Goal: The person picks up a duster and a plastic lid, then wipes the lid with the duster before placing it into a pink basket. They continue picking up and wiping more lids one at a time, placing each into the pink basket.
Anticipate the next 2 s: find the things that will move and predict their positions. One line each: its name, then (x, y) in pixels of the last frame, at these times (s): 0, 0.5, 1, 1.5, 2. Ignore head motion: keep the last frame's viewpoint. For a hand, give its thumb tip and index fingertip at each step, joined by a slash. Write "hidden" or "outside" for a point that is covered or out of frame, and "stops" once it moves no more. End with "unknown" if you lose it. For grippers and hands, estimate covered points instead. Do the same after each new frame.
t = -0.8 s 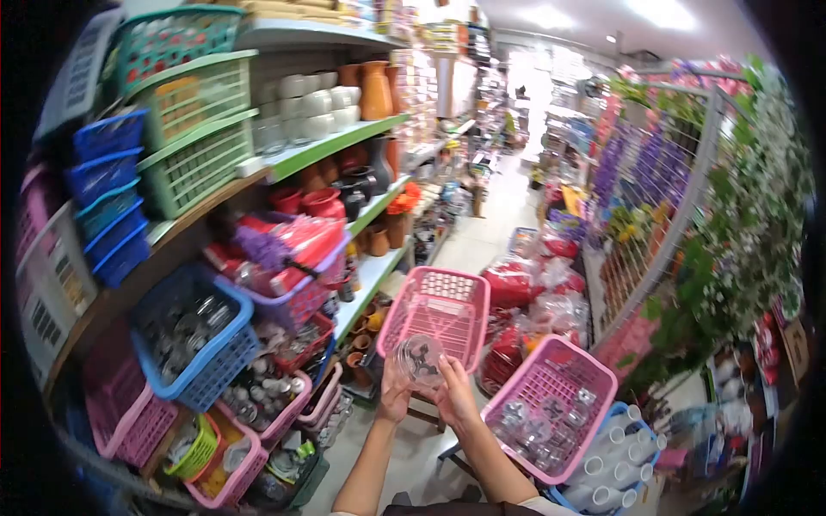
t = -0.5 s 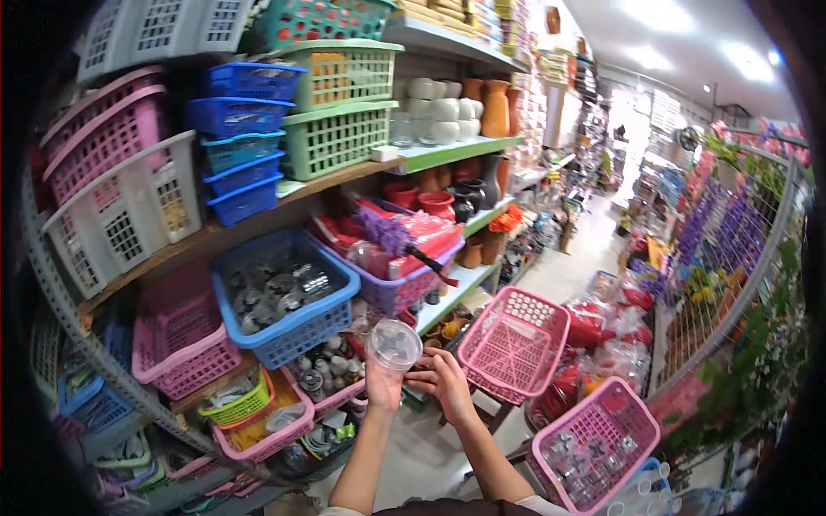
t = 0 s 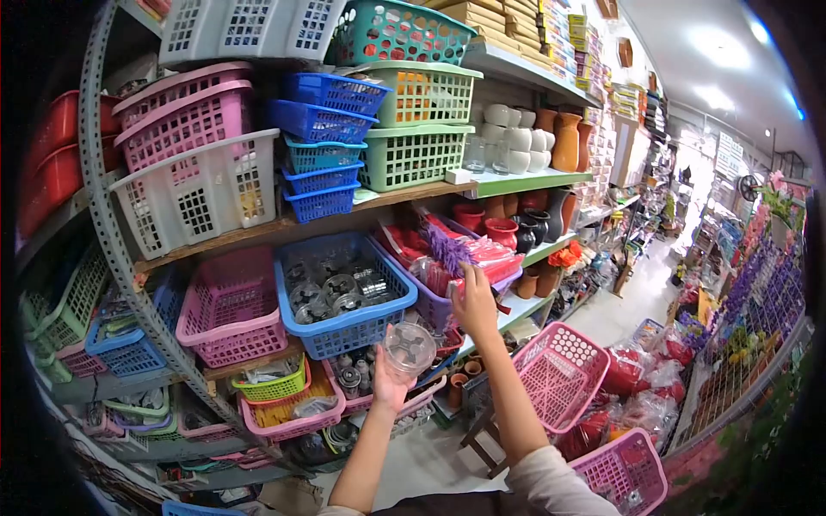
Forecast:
clear round plastic lid: (409, 348) (385, 358) (379, 355) (384, 358) (386, 348)
purple and brown feather duster: (440, 240) (443, 271) (457, 341) (451, 365) (437, 390)
left hand: (378, 346)/(390, 328) (352, 357)/(379, 340) (345, 348)/(367, 329) (355, 349)/(377, 334) (351, 352)/(369, 332)
right hand: (458, 285)/(465, 263) (486, 331)/(491, 311) (511, 409)/(511, 399) (516, 419)/(516, 410) (517, 427)/(513, 413)

